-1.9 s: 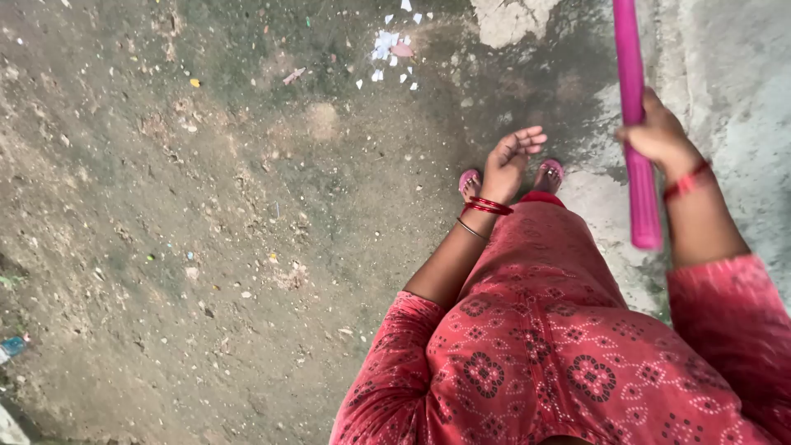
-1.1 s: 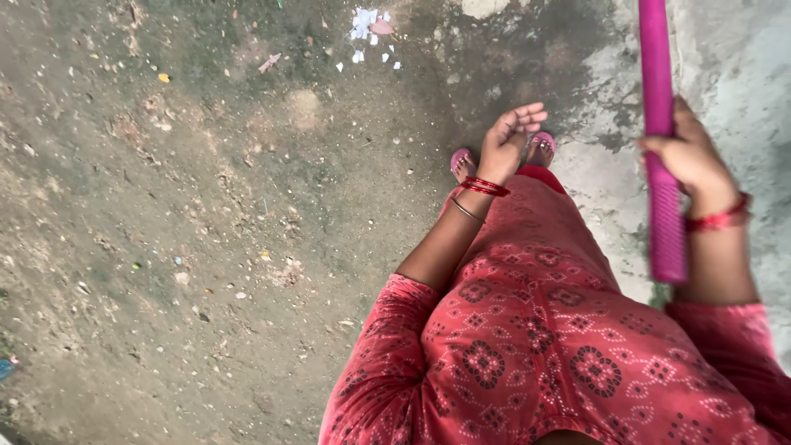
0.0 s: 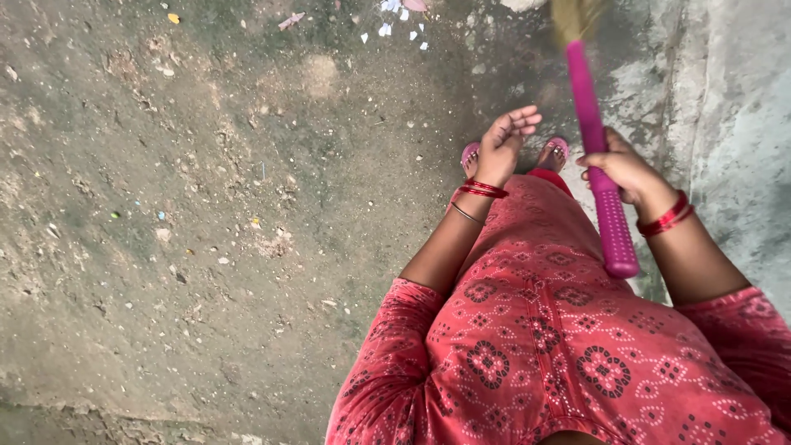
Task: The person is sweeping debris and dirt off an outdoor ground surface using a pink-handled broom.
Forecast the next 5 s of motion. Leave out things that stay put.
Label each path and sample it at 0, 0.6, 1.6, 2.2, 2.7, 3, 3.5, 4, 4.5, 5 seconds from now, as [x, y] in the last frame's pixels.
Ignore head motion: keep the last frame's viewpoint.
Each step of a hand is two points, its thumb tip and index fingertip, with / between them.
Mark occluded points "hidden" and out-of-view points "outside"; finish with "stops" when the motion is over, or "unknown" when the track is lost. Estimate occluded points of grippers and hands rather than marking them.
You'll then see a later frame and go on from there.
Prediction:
pink-handled grass broom: [588, 117] [571, 105] outside outside outside outside outside outside outside outside
left hand: [518, 137]/[532, 110] [537, 128]/[556, 102] outside outside [780, 16]/outside [719, 11]/outside outside [716, 14]/outside [653, 27]/outside [540, 43]/[545, 12]
right hand: [580, 161]/[585, 132] [590, 154]/[570, 122] outside outside outside outside outside outside/[784, 7] [784, 29]/outside outside

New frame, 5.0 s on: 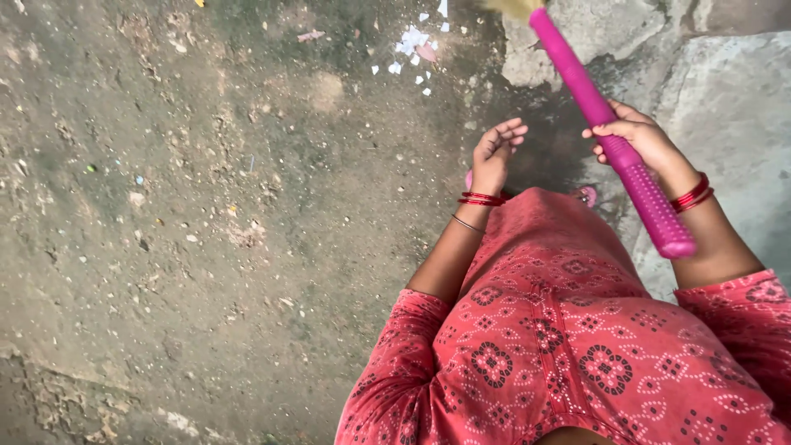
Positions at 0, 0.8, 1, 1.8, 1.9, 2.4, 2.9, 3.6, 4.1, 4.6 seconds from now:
pink-handled grass broom: [588, 96] outside outside outside outside [569, 32] [571, 96] [516, 49] [489, 59] [504, 87]
left hand: [508, 143]/[516, 121] [487, 91]/[490, 64] [506, 48]/[505, 16] [499, 52]/[481, 27] [500, 64]/[479, 40] [574, 147]/[551, 137] [598, 107]/[570, 106] [595, 55]/[563, 61] [589, 83]/[557, 88] [561, 122]/[534, 125]
right hand: [597, 130]/[588, 105] [541, 50]/[552, 16] [528, 16]/outside outside outside [603, 30]/[559, 37] [608, 66]/[590, 80] [564, 30]/[521, 45] [521, 54]/[493, 55] [548, 77]/[511, 85]

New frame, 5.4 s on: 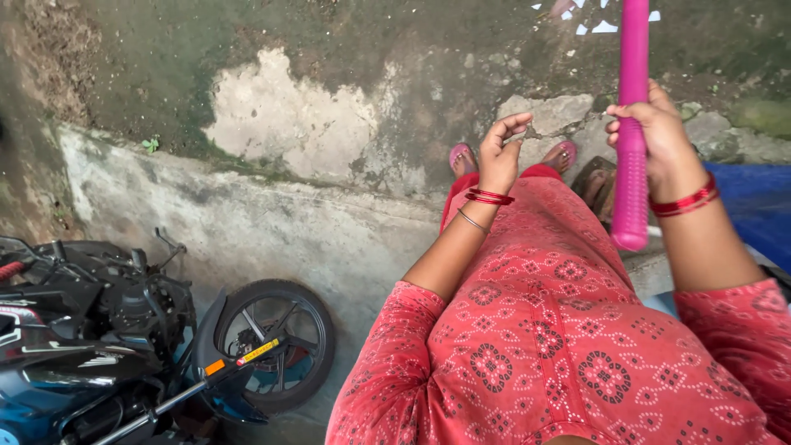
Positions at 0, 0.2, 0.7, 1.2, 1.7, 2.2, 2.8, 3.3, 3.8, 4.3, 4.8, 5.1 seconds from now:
pink-handled grass broom: [634, 80] [663, 102] [666, 128] [740, 151] [715, 151] [747, 155] outside [667, 76] outside outside outside outside
left hand: [517, 143]/[526, 116] [549, 136]/[561, 109] [585, 144]/[602, 118] [596, 147]/[619, 122] [597, 159]/[620, 137] [608, 159]/[630, 138] [630, 155]/[655, 132] [629, 110]/[652, 78] [595, 41]/[618, 5] outside outside outside
right hand: [619, 110]/[630, 82] [669, 137]/[658, 102] [695, 179]/[682, 154] [744, 178]/[735, 131] [739, 204]/[736, 193] [741, 190]/[739, 152] outside [685, 122]/[676, 85] [692, 13]/outside outside outside outside

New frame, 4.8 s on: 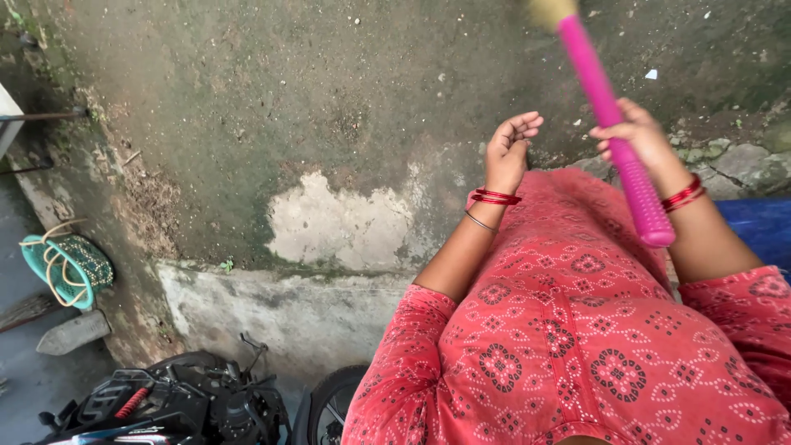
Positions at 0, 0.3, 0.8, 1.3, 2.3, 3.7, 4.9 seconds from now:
pink-handled grass broom: [601, 99] [695, 75] [767, 49] outside outside outside outside
left hand: [522, 142]/[532, 115] [548, 130]/[564, 104] [654, 45]/[682, 14] outside outside outside outside
right hand: [596, 131]/[600, 105] [677, 102]/[698, 58] outside/[788, 66] outside outside outside outside

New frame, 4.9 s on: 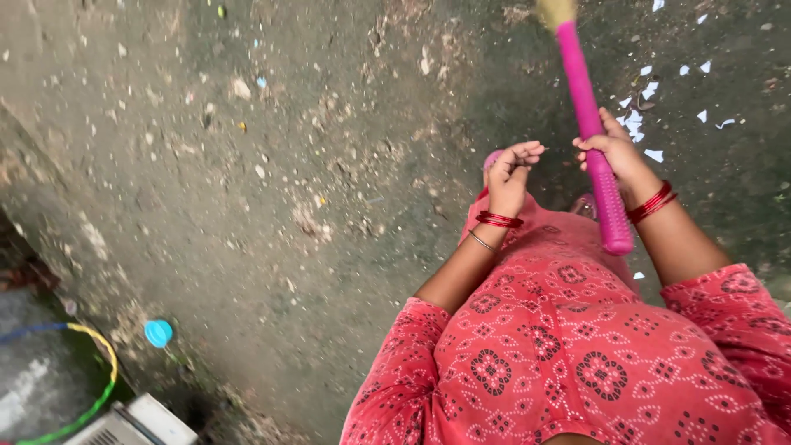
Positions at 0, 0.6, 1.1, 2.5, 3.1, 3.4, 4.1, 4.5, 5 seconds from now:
pink-handled grass broom: [586, 109] [548, 54] [572, 74] [559, 352] [519, 298] [515, 308] [531, 204] [507, 211] [525, 140]
left hand: [522, 167]/[535, 143] [496, 129]/[509, 103] [505, 122]/[522, 100] [511, 275]/[537, 284] [500, 226]/[522, 235] [501, 211]/[525, 219] [492, 149]/[517, 152] [483, 139]/[508, 140] [478, 109]/[506, 103]
right hand: [579, 144]/[587, 109] [541, 87]/[552, 58] [573, 111]/[584, 79] [542, 341]/[562, 350] [486, 306]/[526, 304] [496, 297]/[517, 301] [507, 203]/[542, 192] [481, 200]/[503, 207] [503, 144]/[530, 135]

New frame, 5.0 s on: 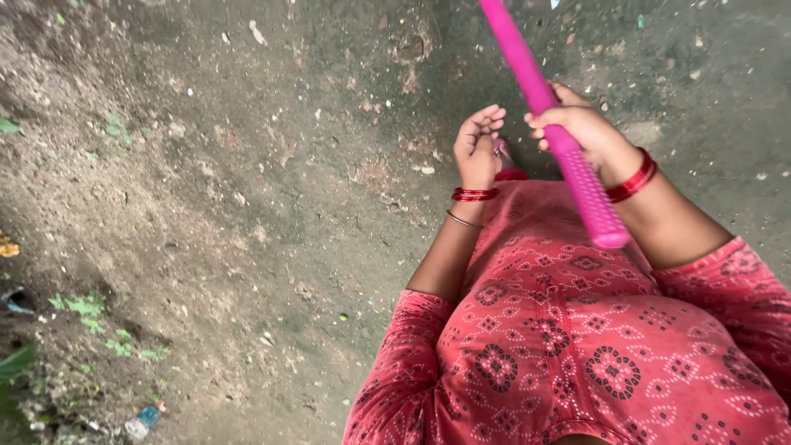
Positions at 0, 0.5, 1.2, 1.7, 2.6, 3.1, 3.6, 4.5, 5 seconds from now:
pink-handled grass broom: [538, 93] [656, 115] [785, 87] outside outside [715, 7] [724, 8] outside outside
left hand: [489, 137]/[492, 109] [554, 119]/[570, 92] [665, 94]/[697, 65] [708, 100]/[745, 73] [748, 87]/[788, 56] [703, 62]/[727, 31] [603, 36]/outside [461, 18]/outside [417, 37]/[416, 5]
right hand: [534, 118]/[533, 86] [632, 142]/[642, 116] [772, 119]/[770, 76] outside outside [726, 63]/[717, 12] [686, 50]/[716, 15] [542, 8]/outside [450, 32]/[451, 7]

